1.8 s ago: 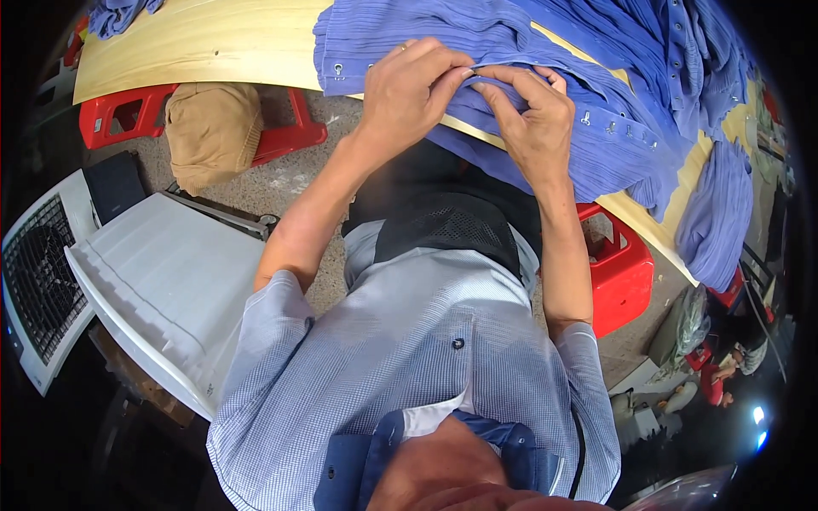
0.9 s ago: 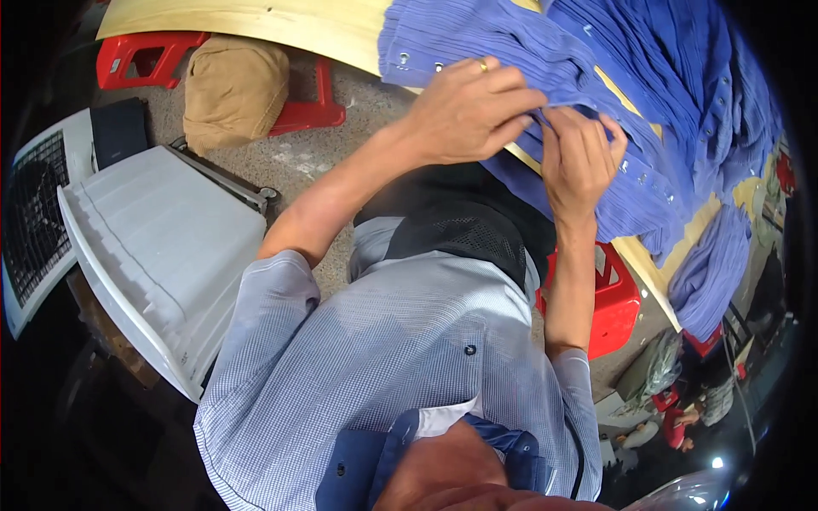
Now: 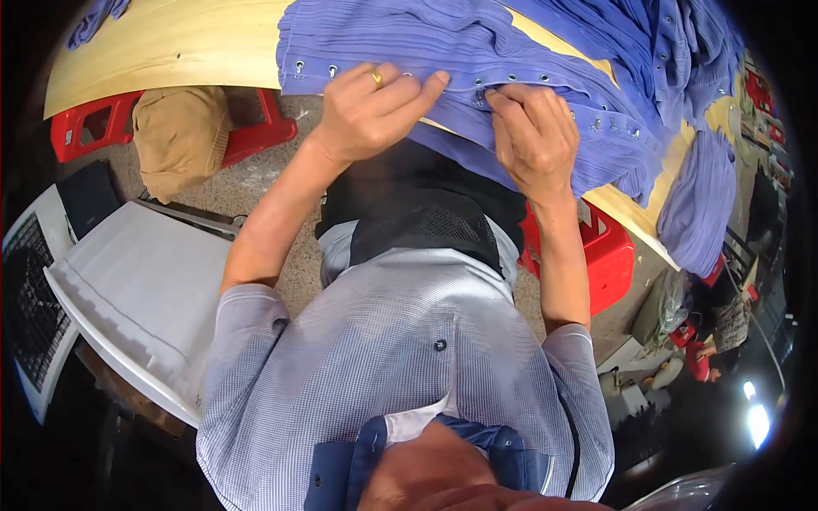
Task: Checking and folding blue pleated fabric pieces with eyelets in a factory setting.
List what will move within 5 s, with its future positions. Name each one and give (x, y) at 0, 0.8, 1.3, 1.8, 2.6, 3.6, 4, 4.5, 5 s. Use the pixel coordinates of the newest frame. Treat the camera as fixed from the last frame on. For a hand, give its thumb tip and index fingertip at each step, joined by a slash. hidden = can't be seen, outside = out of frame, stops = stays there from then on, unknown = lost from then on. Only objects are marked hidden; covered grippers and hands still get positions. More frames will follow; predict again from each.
blue pleated garment with eyelets: (492, 87) (482, 92) (504, 90) (506, 83) (498, 81) (489, 80) (492, 80) (509, 94) (511, 99)
left hand: (413, 100)/(439, 79) (420, 96)/(428, 91) (436, 100)/(431, 74) (456, 85)/(476, 71) (464, 78)/(468, 67) (459, 80)/(472, 71) (449, 89)/(481, 77) (457, 115)/(470, 101) (476, 108)/(483, 96)
right hand: (496, 108)/(493, 98) (492, 111)/(490, 100) (477, 120)/(491, 110) (478, 114)/(483, 103) (480, 91)/(488, 83) (482, 88)/(489, 79) (501, 95)/(502, 85) (499, 117)/(504, 107) (495, 126)/(501, 116)

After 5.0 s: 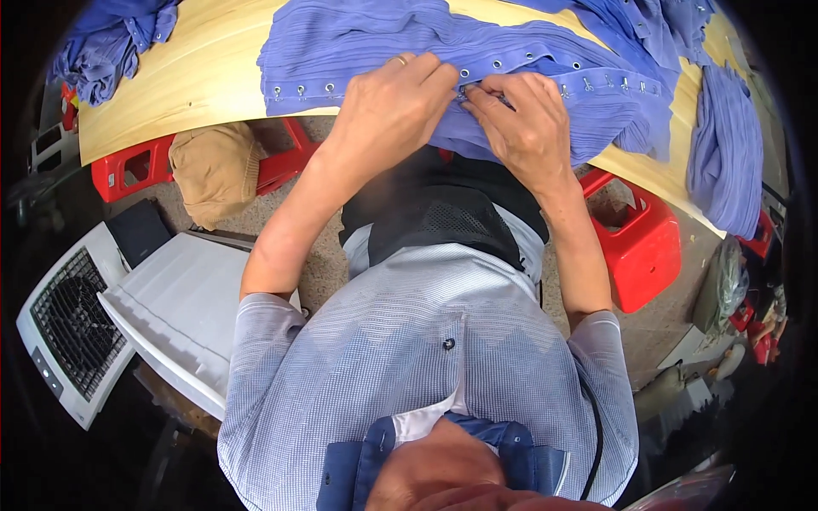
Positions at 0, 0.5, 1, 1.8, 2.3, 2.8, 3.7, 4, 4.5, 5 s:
blue pleated garment with eyelets: (479, 77) (473, 77) (468, 71) (466, 75) (472, 77) (471, 82) (437, 42) (445, 46) (459, 48) (460, 47)
left hand: (447, 94)/(449, 81) (439, 75)/(455, 64) (449, 77)/(455, 64) (460, 85)/(465, 66) (425, 90)/(455, 67) (411, 105)/(418, 79) (365, 66)/outside (449, 46)/(450, 24) (462, 39)/(461, 18) (460, 27)/(459, 18)
right hand: (473, 108)/(475, 96) (471, 82)/(477, 77) (475, 79)/(473, 74) (480, 84)/(473, 67) (503, 86)/(497, 75) (511, 107)/(508, 93) (493, 52)/(492, 48) (494, 55)/(488, 48) (487, 54)/(487, 40) (480, 37)/(484, 30)

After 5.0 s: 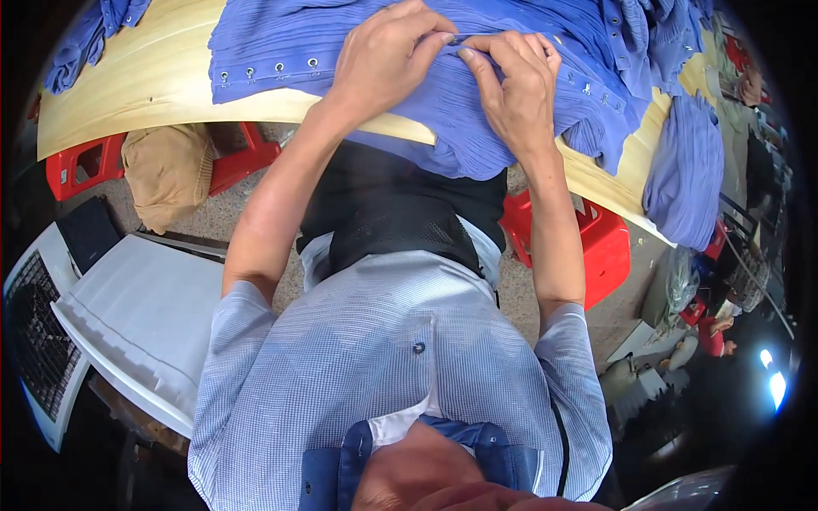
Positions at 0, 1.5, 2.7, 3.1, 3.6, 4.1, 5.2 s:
blue pleated garment with eyelets: (441, 61) (439, 62) (441, 77) (438, 80) (434, 80) (435, 76) (449, 84)
left hand: (445, 42)/(445, 32) (455, 56)/(462, 40) (469, 60)/(475, 49) (470, 60)/(474, 53) (466, 63)/(478, 57) (460, 78)/(484, 69) (492, 77)/(502, 73)
right hand: (463, 54)/(468, 47) (473, 52)/(479, 48) (481, 86)/(490, 74) (479, 76)/(489, 68) (482, 73)/(495, 68) (515, 95)/(515, 85) (504, 97)/(512, 89)

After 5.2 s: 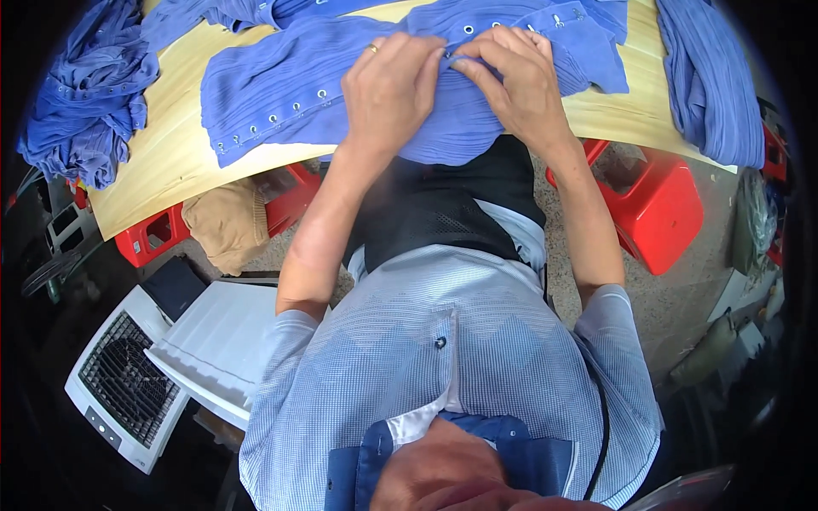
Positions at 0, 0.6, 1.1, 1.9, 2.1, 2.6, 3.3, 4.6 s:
left hand: (436, 53)/(440, 45) (432, 44)/(431, 39) (431, 46)/(429, 39) (443, 53)/(448, 43) (441, 54)/(448, 44) (440, 51)/(445, 41) (436, 72)/(456, 50) (469, 67)/(480, 56)
right hand: (459, 67)/(463, 55) (453, 66)/(461, 55) (449, 67)/(454, 55) (462, 56)/(470, 46) (465, 59)/(471, 51) (461, 57)/(468, 45) (493, 65)/(486, 57) (494, 82)/(497, 70)

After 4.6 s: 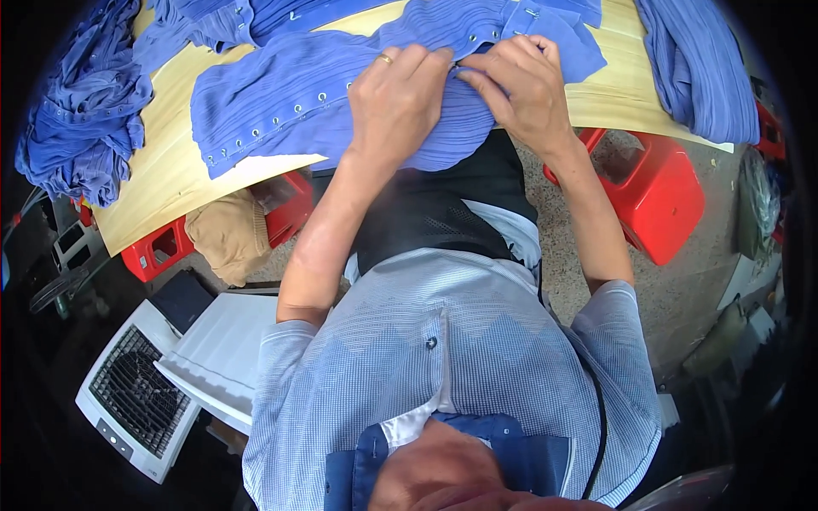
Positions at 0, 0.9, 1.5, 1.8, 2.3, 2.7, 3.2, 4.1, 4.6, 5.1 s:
blue pleated garment with eyelets: (381, 87) (376, 88) (384, 86) (386, 89) (388, 88) (388, 89) (382, 90) (392, 87) (399, 82) (401, 82)
left hand: (439, 66)/(448, 55) (440, 71)/(451, 55) (449, 89)/(458, 72) (469, 96)/(463, 82) (470, 64)/(469, 54) (469, 65)/(477, 53) (470, 70)/(483, 57) (489, 75)/(489, 64) (503, 67)/(505, 46) (507, 50)/(503, 42)
right hand: (466, 78)/(468, 66) (464, 64)/(471, 57) (505, 95)/(502, 75) (499, 95)/(502, 78) (497, 85)/(498, 67) (491, 71)/(495, 60) (500, 68)/(508, 65) (533, 83)/(532, 67) (541, 75)/(541, 63) (533, 76)/(529, 60)

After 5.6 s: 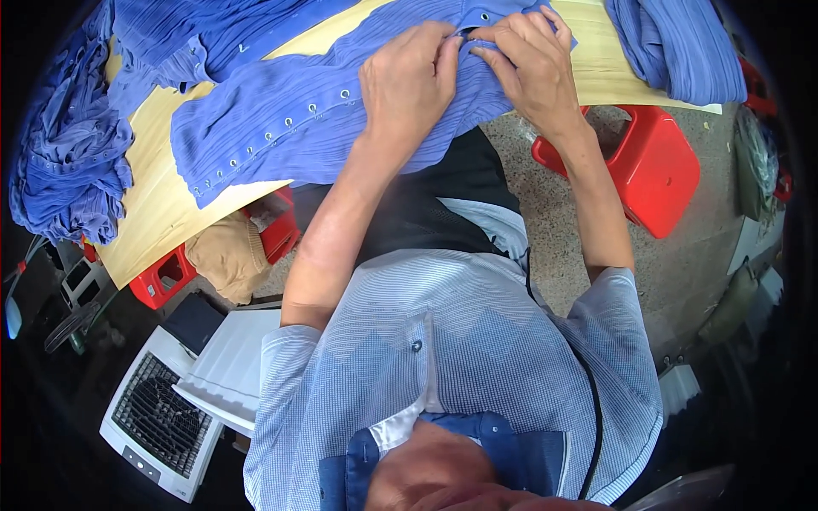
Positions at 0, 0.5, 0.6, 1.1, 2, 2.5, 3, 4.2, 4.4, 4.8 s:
left hand: (454, 42)/(447, 32) (457, 44)/(457, 35) (458, 44)/(458, 36) (459, 49)/(462, 39) (458, 51)/(465, 39) (456, 53)/(462, 41) (457, 52)/(464, 41) (448, 42)/(448, 34) stops
right hand: (480, 52)/(484, 42) (475, 51)/(489, 45) (475, 51)/(489, 46) (487, 51)/(494, 46) (486, 54)/(494, 50) (487, 54)/(490, 49) (488, 53)/(489, 45) (478, 69)/(476, 44) (481, 68)/(476, 50) (478, 73)/(468, 56)

